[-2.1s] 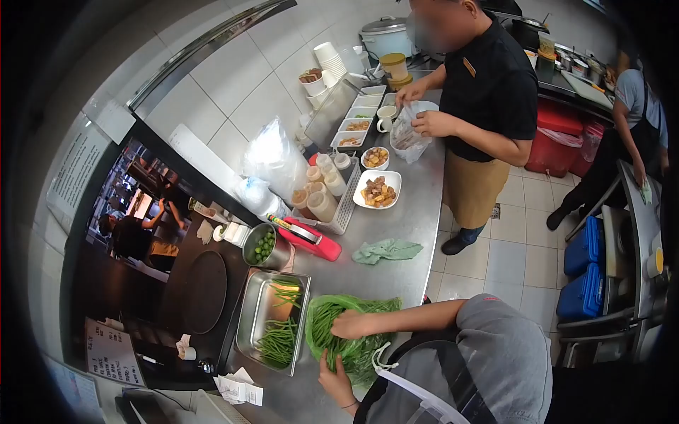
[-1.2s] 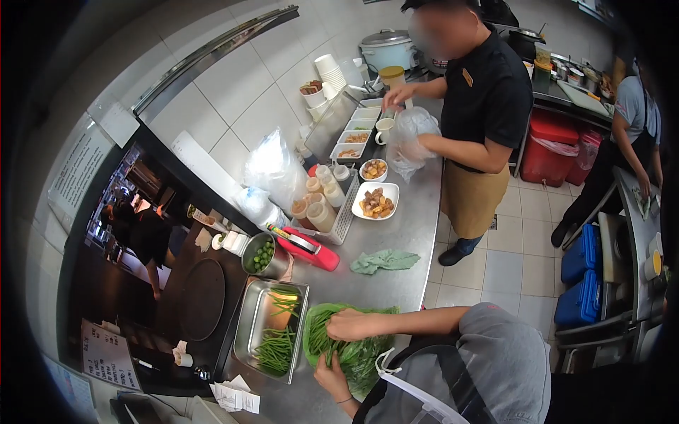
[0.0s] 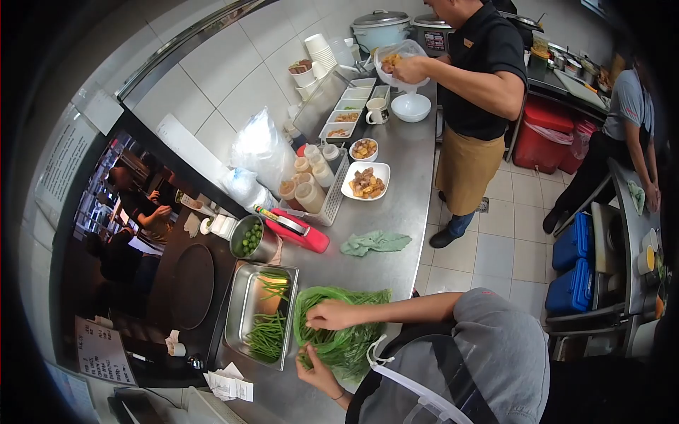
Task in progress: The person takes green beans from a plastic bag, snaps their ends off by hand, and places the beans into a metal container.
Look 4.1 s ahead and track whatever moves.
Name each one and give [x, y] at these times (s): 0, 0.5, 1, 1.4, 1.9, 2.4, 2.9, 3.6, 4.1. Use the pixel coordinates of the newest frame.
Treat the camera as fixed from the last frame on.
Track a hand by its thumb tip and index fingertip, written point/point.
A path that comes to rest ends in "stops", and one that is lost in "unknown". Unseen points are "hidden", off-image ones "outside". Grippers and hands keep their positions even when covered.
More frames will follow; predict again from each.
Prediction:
bunch of green beans: [304, 357] [293, 371] [308, 367] [266, 299] [269, 291] stops
bunch of green beans: hidden hidden hidden hidden hidden hidden [302, 338] [295, 346] [300, 352]
left hand: [310, 344]/[309, 343] [295, 356]/[295, 353] [294, 361]/[297, 355] [249, 299]/[253, 294] [307, 333]/[297, 327] [307, 323]/[302, 316] [299, 327]/[302, 324] [284, 355]/[284, 347] [300, 341]/[301, 338]
right hand: [311, 323]/[317, 325] [321, 347]/[317, 345] [320, 350]/[327, 351] [344, 372]/[346, 376] [321, 320]/[328, 315] [313, 304]/[311, 302] [312, 321]/[314, 318] [309, 319]/[309, 320] [328, 324]/[330, 321]

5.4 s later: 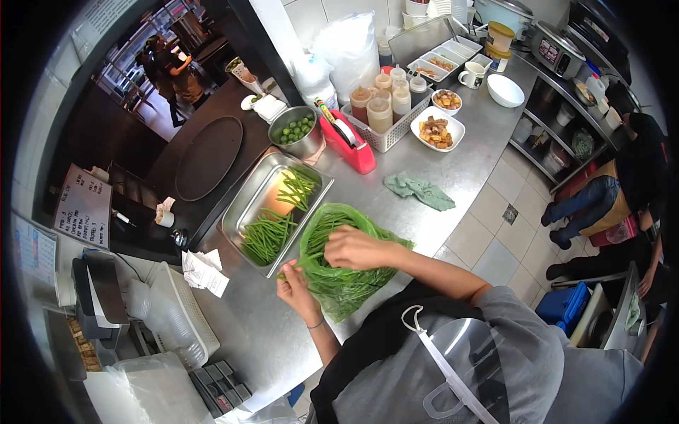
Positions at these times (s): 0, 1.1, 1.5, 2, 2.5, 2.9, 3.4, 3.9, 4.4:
bunch of green beans: [286, 276] [316, 256] [309, 267] [289, 271] [291, 275] [293, 291] [294, 279] [289, 278] [284, 285]
left hand: [284, 264]/[293, 261] [327, 246]/[322, 242] [318, 252]/[323, 253] [291, 259]/[296, 255] [293, 263]/[296, 255] [277, 277]/[285, 277] [301, 263]/[297, 255] [294, 264]/[292, 256] [288, 271]/[286, 264]
right hand: [335, 264]/[341, 261] [335, 233]/[334, 231] [313, 244]/[318, 249] [329, 250]/[325, 245] [324, 247]/[327, 250] [330, 247]/[337, 244] [323, 258]/[313, 255] [316, 261]/[313, 256] [330, 253]/[337, 248]

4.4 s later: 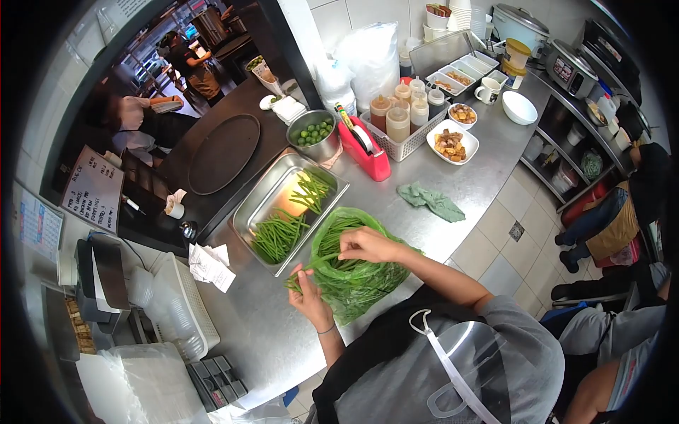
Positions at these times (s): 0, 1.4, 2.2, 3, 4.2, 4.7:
bunch of green beans: [295, 284] [338, 303] [316, 291] [335, 269] [334, 269] [337, 265]
left hand: [300, 270]/[298, 263] [339, 281]/[351, 295] [297, 275]/[302, 273] [340, 262]/[337, 247] [334, 267]/[333, 250] [341, 263]/[340, 249]
right hand: [343, 255]/[350, 252] [351, 279]/[352, 277] [356, 240]/[356, 238] [363, 240]/[361, 236] [347, 256]/[346, 253] [363, 247]/[363, 242]

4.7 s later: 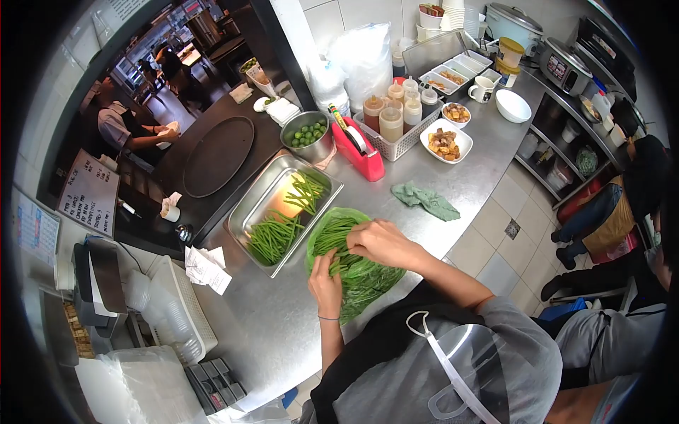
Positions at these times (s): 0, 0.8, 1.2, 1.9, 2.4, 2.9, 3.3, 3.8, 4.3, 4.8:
bunch of green beans: [332, 265] [293, 286] [316, 283] [320, 290] [298, 283] [294, 286] [311, 293] [304, 282] stops
left hand: [336, 263]/[335, 249] [300, 271]/[304, 267] [313, 267]/[319, 261] [304, 265]/[316, 258] [297, 266]/[306, 261] [298, 267]/[302, 263] [290, 271]/[302, 277] [307, 271]/[304, 262] [320, 269]/[320, 265] [320, 270]/[321, 265]
right hand: [357, 247]/[357, 242] [341, 255]/[341, 253] [336, 237]/[334, 240] [337, 238]/[333, 241] [335, 249]/[333, 251] [337, 253]/[334, 247] [341, 253]/[342, 248] [337, 233]/[334, 232] [340, 234]/[332, 229] [343, 237]/[341, 236]

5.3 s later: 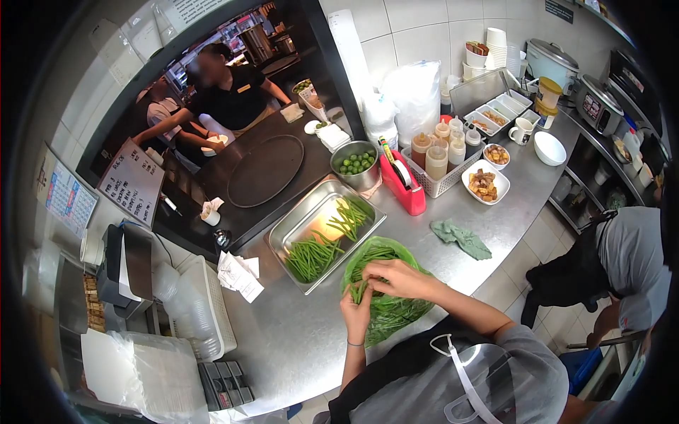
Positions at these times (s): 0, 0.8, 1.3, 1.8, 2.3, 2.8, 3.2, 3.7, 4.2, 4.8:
bunch of green beans: [358, 291] [357, 295] [342, 297] [335, 297] [338, 303] [338, 301] [356, 293] [360, 293] [321, 297] [331, 297]
left hand: [369, 285]/[366, 279] [367, 285]/[366, 282] [353, 284]/[351, 279] [344, 285]/[347, 279] [328, 287]/[341, 295] [340, 288]/[343, 283] [372, 285]/[369, 290] [372, 284]/[373, 282] [323, 284]/[329, 278] [333, 285]/[339, 280]
right hand: [372, 282]/[368, 276] [375, 268]/[375, 268] [371, 282]/[372, 279] [373, 275]/[372, 275] [370, 282]/[373, 283] [402, 276]/[404, 272] [365, 282]/[368, 278] [364, 272]/[367, 272] [378, 273]/[366, 255] [378, 292]/[383, 287]

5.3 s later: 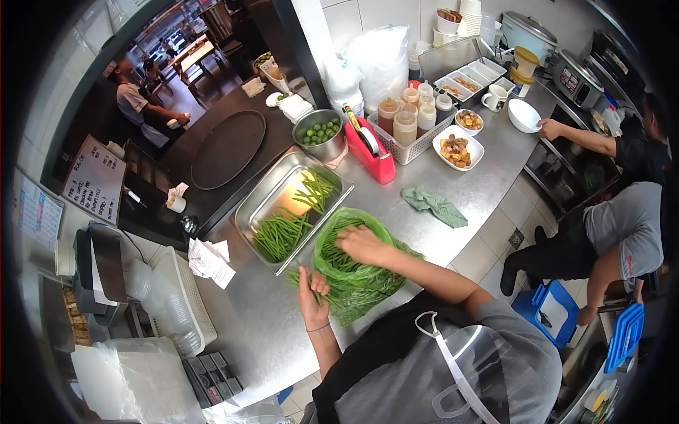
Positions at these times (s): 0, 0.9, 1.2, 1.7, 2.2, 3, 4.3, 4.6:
bunch of green beans: [304, 283] [329, 267] [326, 273] [285, 281] [295, 278] [293, 283] [306, 271] [304, 275]
left hand: [298, 265]/[308, 274] [333, 259]/[327, 256] [340, 261]/[339, 262] [289, 264]/[296, 260] [301, 264]/[307, 258] [295, 268]/[300, 269] [317, 258]/[318, 256] [314, 260]/[315, 259]
right hand: [348, 248]/[346, 244] [349, 250]/[353, 247] [333, 249]/[339, 253] [346, 247]/[343, 242] [342, 269]/[343, 266] [351, 226]/[348, 226] [346, 256]/[342, 254] [356, 231]/[348, 230]

